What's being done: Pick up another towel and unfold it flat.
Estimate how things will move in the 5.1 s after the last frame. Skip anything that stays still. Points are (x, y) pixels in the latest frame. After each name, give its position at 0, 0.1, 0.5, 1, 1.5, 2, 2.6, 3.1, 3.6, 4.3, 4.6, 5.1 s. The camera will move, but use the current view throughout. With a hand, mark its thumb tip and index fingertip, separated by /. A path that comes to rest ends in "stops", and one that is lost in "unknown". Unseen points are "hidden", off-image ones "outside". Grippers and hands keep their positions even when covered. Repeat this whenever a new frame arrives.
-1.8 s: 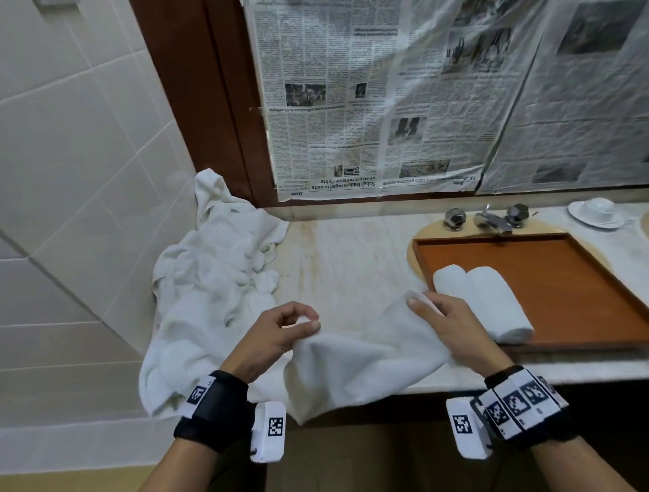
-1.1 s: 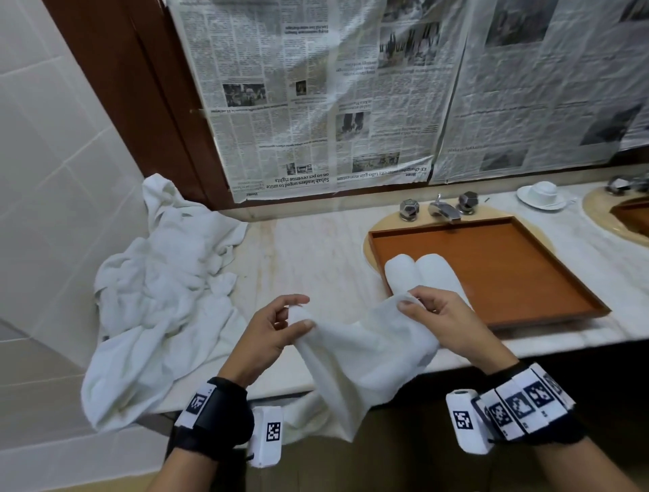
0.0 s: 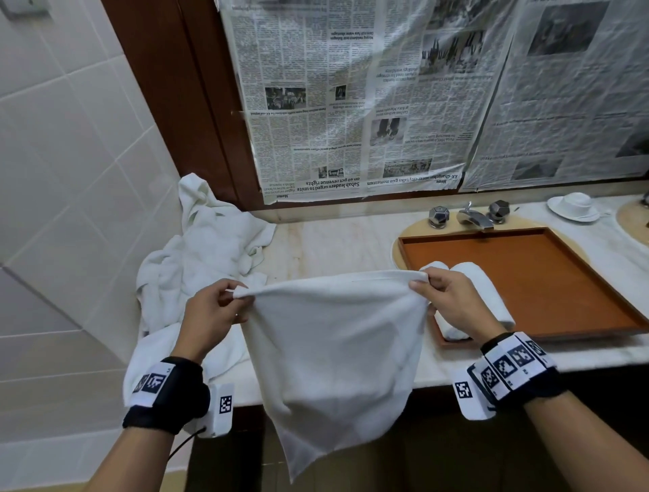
white hand towel: (333, 360) (328, 359) (323, 344) (336, 313) (332, 301) (331, 300) (325, 302) (332, 299) (325, 299) (330, 304) (337, 310) (334, 311)
left hand: (248, 298)/(247, 296) (246, 294)/(243, 292) (241, 276)/(242, 279) (263, 247)/(264, 248) (270, 232)/(270, 234) (277, 239)/(278, 242) (308, 259)/(299, 252) (306, 255)/(299, 243) (322, 267)/(312, 259) (324, 300)/(317, 292) (317, 306)/(311, 291) (319, 327)/(310, 316)
right hand: (413, 282)/(415, 292) (409, 279)/(414, 289) (402, 256)/(399, 265) (388, 227)/(390, 236) (374, 215)/(374, 223) (368, 224)/(365, 231) (328, 258)/(332, 247) (357, 249)/(365, 237) (330, 271)/(336, 266) (341, 295)/(348, 282) (371, 298)/(381, 287) (371, 336)/(371, 327)

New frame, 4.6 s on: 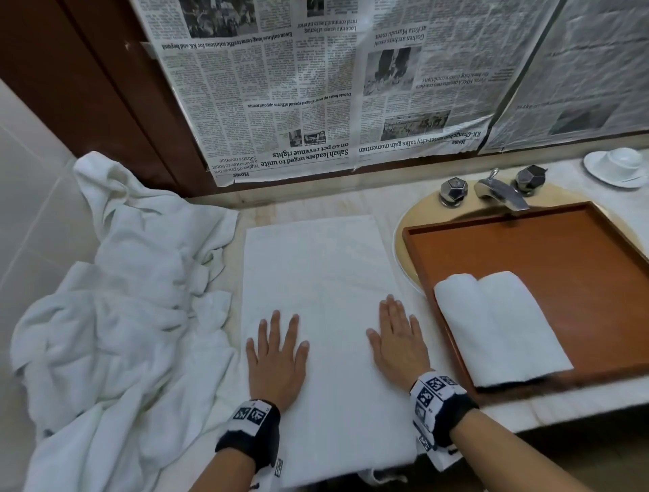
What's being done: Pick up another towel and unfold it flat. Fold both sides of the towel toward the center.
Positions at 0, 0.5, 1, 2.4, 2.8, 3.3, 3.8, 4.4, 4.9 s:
white hand towel: (330, 345) (326, 346) (325, 355) (337, 365) (337, 363) (341, 360) (339, 360) (341, 361) (339, 356)
left hand: (302, 345)/(293, 316) (307, 381)/(294, 354) (317, 402)/(303, 366) (332, 417)/(312, 378) (332, 415)/(312, 379) (347, 419)/(325, 379) (393, 424)/(384, 385) (393, 424)/(384, 385) (346, 407)/(334, 374)
right hand: (374, 329)/(385, 302) (376, 380)/(374, 358) (401, 397)/(390, 367) (415, 429)/(412, 382) (440, 429)/(430, 387) (439, 447)/(434, 411) (458, 451)/(462, 438) (459, 445)/(458, 432) (391, 414)/(392, 374)

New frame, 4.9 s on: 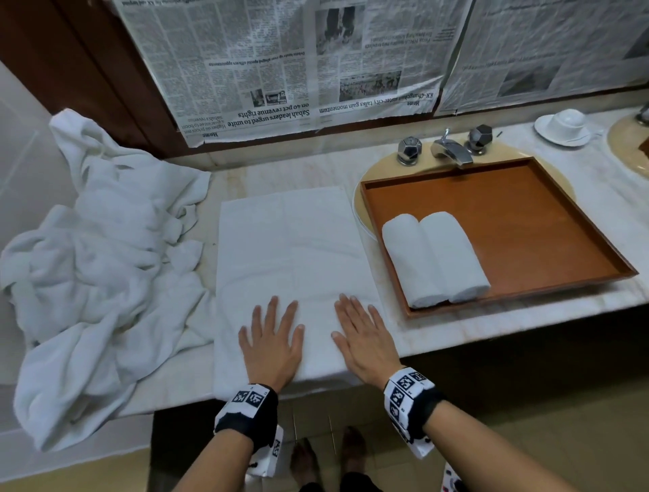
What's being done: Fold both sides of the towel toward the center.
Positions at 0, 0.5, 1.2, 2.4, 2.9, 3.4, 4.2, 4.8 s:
white hand towel: (294, 287) (288, 280) (284, 266) (299, 252) (300, 248) (304, 250) (308, 253) (271, 234)
left hand: (299, 328)/(292, 304) (285, 307)/(278, 289) (276, 228)/(275, 212) (316, 184)/(325, 177) (320, 187)/(326, 187) (319, 190)/(326, 188) (338, 173)/(338, 168) (250, 178)/(243, 173)
right hand: (337, 331)/(341, 302) (294, 302)/(295, 277) (284, 221)/(290, 205) (350, 261)/(356, 240) (350, 259)/(350, 241) (349, 234)/(353, 228) (357, 210)/(358, 213) (259, 220)/(258, 217)

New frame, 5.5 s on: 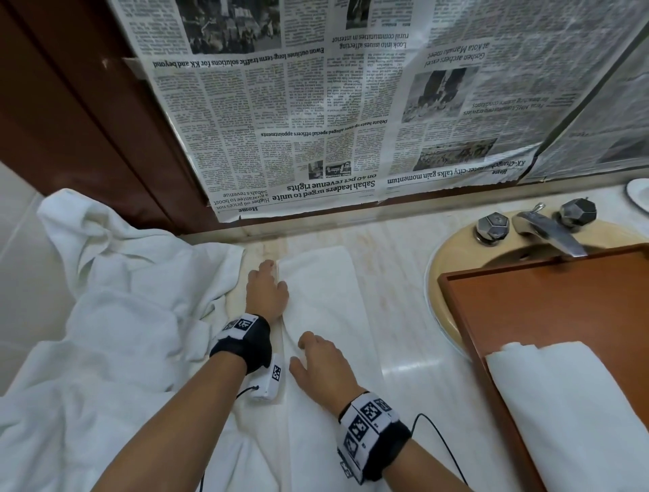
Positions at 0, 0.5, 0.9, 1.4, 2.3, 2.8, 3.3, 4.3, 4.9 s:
white hand towel: (327, 360) (332, 361) (331, 365) (334, 411) (326, 429) (335, 383) (351, 371) (356, 410) (363, 416)
left hand: (281, 283)/(273, 263) (283, 290)/(283, 265) (287, 296)/(279, 279) (289, 343)/(287, 332) (296, 374)/(292, 342) (311, 336)/(299, 304) (316, 323)/(310, 308) (296, 367)/(308, 349) (319, 386)/(306, 358)
right hand: (295, 353)/(303, 345) (305, 368)/(306, 353) (306, 366)/(309, 350) (354, 437)/(358, 433) (336, 434)/(341, 397) (343, 339)/(352, 305) (351, 310)/(354, 289) outside/(344, 489) outside

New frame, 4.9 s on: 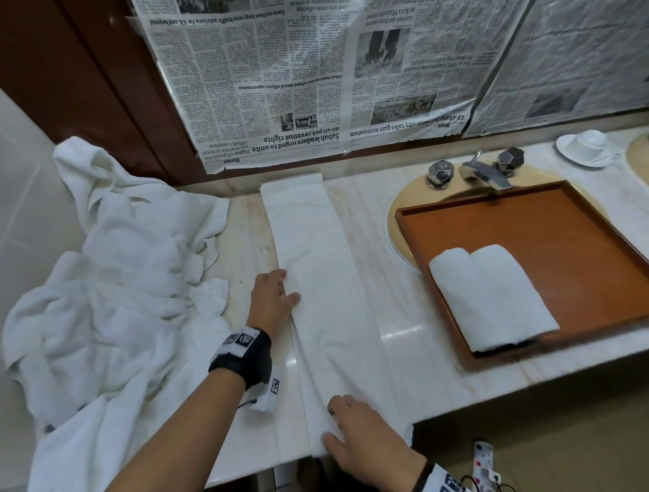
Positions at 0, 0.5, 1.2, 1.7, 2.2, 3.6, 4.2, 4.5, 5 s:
white hand towel: (332, 309) (322, 307) (326, 304) (329, 314) (339, 317) (333, 325) (332, 317) stops
left hand: (297, 295)/(286, 276) (309, 333)/(302, 303) (309, 300)/(297, 271) (318, 328)/(311, 304) (328, 360)/(316, 328) (330, 365)/(325, 333) (338, 372)/(332, 340) (316, 374)/(307, 343) (334, 382)/(327, 351)
right hand: (323, 433)/(327, 413) (332, 322)/(330, 293) (337, 296)/(333, 274) (342, 325)/(335, 299) (377, 381)/(367, 362) (354, 370)/(350, 348) (355, 376)/(351, 348) (388, 362)/(379, 331) (366, 375)/(360, 346)

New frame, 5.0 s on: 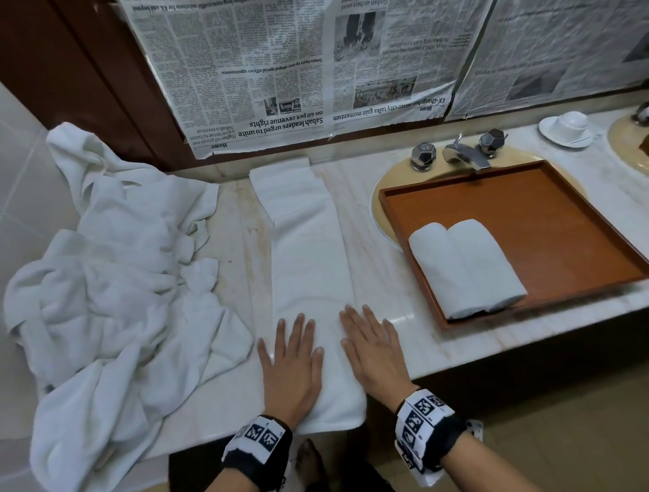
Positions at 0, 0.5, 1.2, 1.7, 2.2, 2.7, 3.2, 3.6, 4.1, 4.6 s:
white hand towel: (311, 289) (312, 292) (309, 291) (310, 289) (306, 277) (304, 264) (307, 276) (306, 274) stops
left hand: (317, 349)/(311, 323) (301, 365)/(292, 337) (306, 368)/(294, 339) (329, 364)/(331, 334) (340, 324)/(336, 297) (324, 286)/(317, 267) (300, 333)/(293, 307) (327, 394)/(321, 364) (325, 386)/(319, 371) (301, 355)/(301, 351)
right hand: (346, 342)/(343, 317) (361, 341)/(358, 315) (357, 386)/(353, 352) (359, 373)/(363, 346) (357, 362)/(359, 330) (364, 322)/(362, 314) (350, 331)/(353, 303) (358, 379)/(347, 351) (348, 349)/(346, 342) (354, 339)/(350, 337)

